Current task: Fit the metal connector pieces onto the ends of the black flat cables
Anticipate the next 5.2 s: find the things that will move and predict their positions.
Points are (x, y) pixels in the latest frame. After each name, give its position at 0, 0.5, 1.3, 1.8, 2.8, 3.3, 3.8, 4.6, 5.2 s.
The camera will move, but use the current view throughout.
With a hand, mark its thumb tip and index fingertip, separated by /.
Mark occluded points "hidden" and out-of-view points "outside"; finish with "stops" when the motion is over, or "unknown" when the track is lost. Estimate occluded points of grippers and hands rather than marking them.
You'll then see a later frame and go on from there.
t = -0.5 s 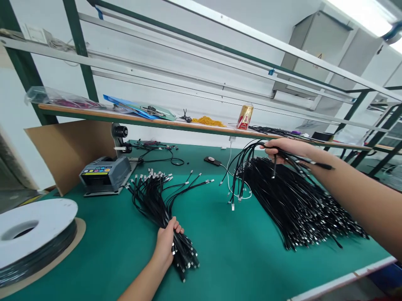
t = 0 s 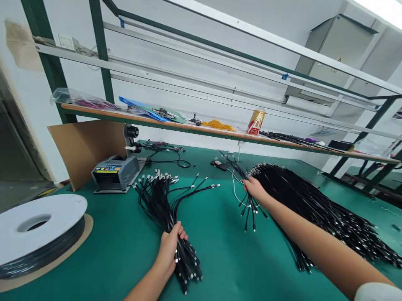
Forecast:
thick bundle of black flat cables: (167, 222) (168, 222) (168, 223) (182, 228) (189, 226) (194, 216) (200, 225) (209, 234) (207, 233)
thin bundle of black flat cables: (246, 186) (246, 197) (246, 214) (250, 219) stops
left hand: (184, 218)/(179, 233) (185, 218)/(179, 233) (184, 218)/(178, 233) (196, 233)/(190, 247) (202, 227)/(193, 241) (206, 219)/(201, 228) (211, 224)/(208, 226) (221, 238)/(219, 234) (219, 234)/(216, 235)

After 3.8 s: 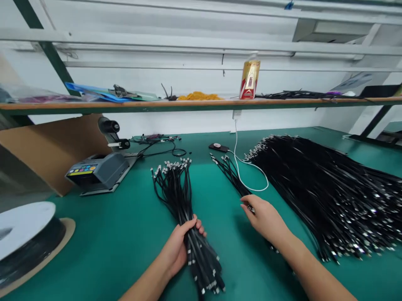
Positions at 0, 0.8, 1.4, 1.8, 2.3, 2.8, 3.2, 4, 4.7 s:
thick bundle of black flat cables: (185, 220) (195, 230) (193, 230) (191, 231) (194, 235) stops
small metal clipper tool: hidden (225, 243) (224, 246) (225, 242) (224, 242) (219, 239) (213, 239) (212, 242) (211, 242)
left hand: (198, 218)/(196, 220) (210, 234)/(209, 227) (207, 230)/(205, 229) (205, 226)/(202, 227) (208, 231)/(204, 235) stops
right hand: (243, 207)/(239, 205) (214, 243)/(216, 247) (212, 256)/(211, 251) (212, 249)/(213, 248) (213, 252)/(215, 245) (216, 240)/(214, 238) (213, 240)/(208, 239) (212, 241)/(209, 242) (212, 241)/(211, 244)

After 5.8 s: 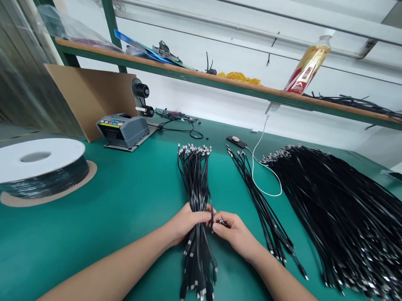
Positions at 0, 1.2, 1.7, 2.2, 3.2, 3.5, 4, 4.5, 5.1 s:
small metal clipper tool: (223, 222) (222, 218) (218, 220) (217, 223) (217, 223) (222, 218) (227, 236) (223, 234) (222, 230)
right hand: (212, 225)/(215, 231) (224, 217)/(216, 216) (220, 224)/(214, 220) (220, 225)/(213, 220) (220, 223)/(213, 221) (224, 217)/(218, 217) (217, 234)/(213, 217) (214, 228)/(213, 227) (215, 225)/(214, 228)

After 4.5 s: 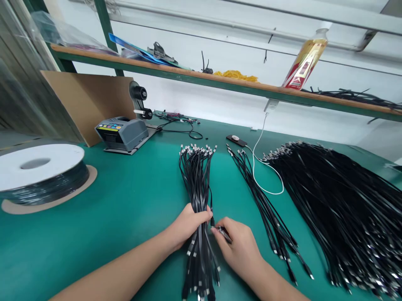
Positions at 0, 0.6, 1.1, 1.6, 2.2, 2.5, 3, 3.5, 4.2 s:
thick bundle of black flat cables: (200, 212) (200, 211) (195, 204) stops
small metal clipper tool: (224, 233) (224, 230) (302, 206) (284, 208) (262, 210) (232, 221) (244, 214) (242, 217) (245, 219)
single black flat cable: (210, 191) (210, 190) (254, 172) (254, 200) (255, 254) (227, 216) (245, 206) stops
left hand: (214, 214)/(210, 215) (215, 214)/(208, 218) (208, 203)/(203, 213) stops
right hand: (215, 228)/(214, 227) (216, 225)/(215, 227) (290, 193)/(289, 196) unknown

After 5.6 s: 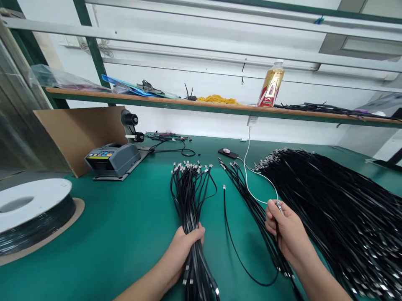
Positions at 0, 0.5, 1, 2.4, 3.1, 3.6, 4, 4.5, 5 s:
thick bundle of black flat cables: (190, 227) (191, 227) (191, 226) (195, 229) (194, 228) (189, 227) (190, 226) (201, 237) (203, 239)
small metal clipper tool: (280, 208) (280, 208) (270, 223) (233, 240) (230, 221) (245, 216) (247, 215) (243, 216) (243, 226)
single black flat cable: (251, 277) (252, 247) (246, 224) (248, 218) stops
single black flat cable: (207, 197) (207, 198) (207, 198) (209, 203) (216, 212) (231, 211) (235, 203) (233, 204) (211, 205)
left hand: (205, 226)/(201, 234) (205, 225)/(201, 234) (204, 226)/(201, 235) (198, 220)/(207, 225) (204, 221)/(204, 232) (196, 223)/(198, 223) (204, 223)/(199, 228) (219, 245)/(211, 233) (219, 246)/(214, 239)
right hand: (268, 198)/(270, 210) (269, 202)/(269, 197) (259, 215)/(257, 212) (225, 234)/(220, 238) (223, 218)/(213, 209) (240, 211)/(232, 209) (240, 210)/(236, 200) (236, 213)/(233, 198) (236, 223)/(233, 223)

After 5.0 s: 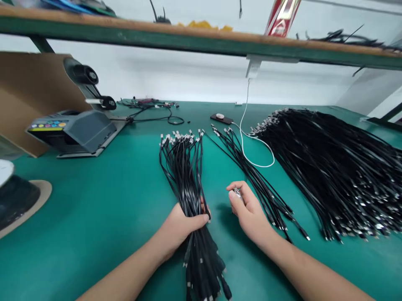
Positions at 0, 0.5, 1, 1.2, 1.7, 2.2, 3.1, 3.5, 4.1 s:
small metal clipper tool: (238, 193) (216, 206) (215, 207) (213, 209) (213, 210) (215, 202) (216, 209) (213, 210) (222, 202)
single black flat cable: (202, 176) (202, 175) (210, 173) (211, 172) (210, 172) (213, 173) (219, 174) stops
right hand: (230, 192)/(227, 192) (218, 209)/(210, 204) (219, 213)/(210, 205) (219, 215)/(210, 205) (219, 215)/(210, 206) (218, 202)/(212, 201) (220, 215)/(211, 204) (219, 217)/(209, 205) (223, 209)/(215, 202)

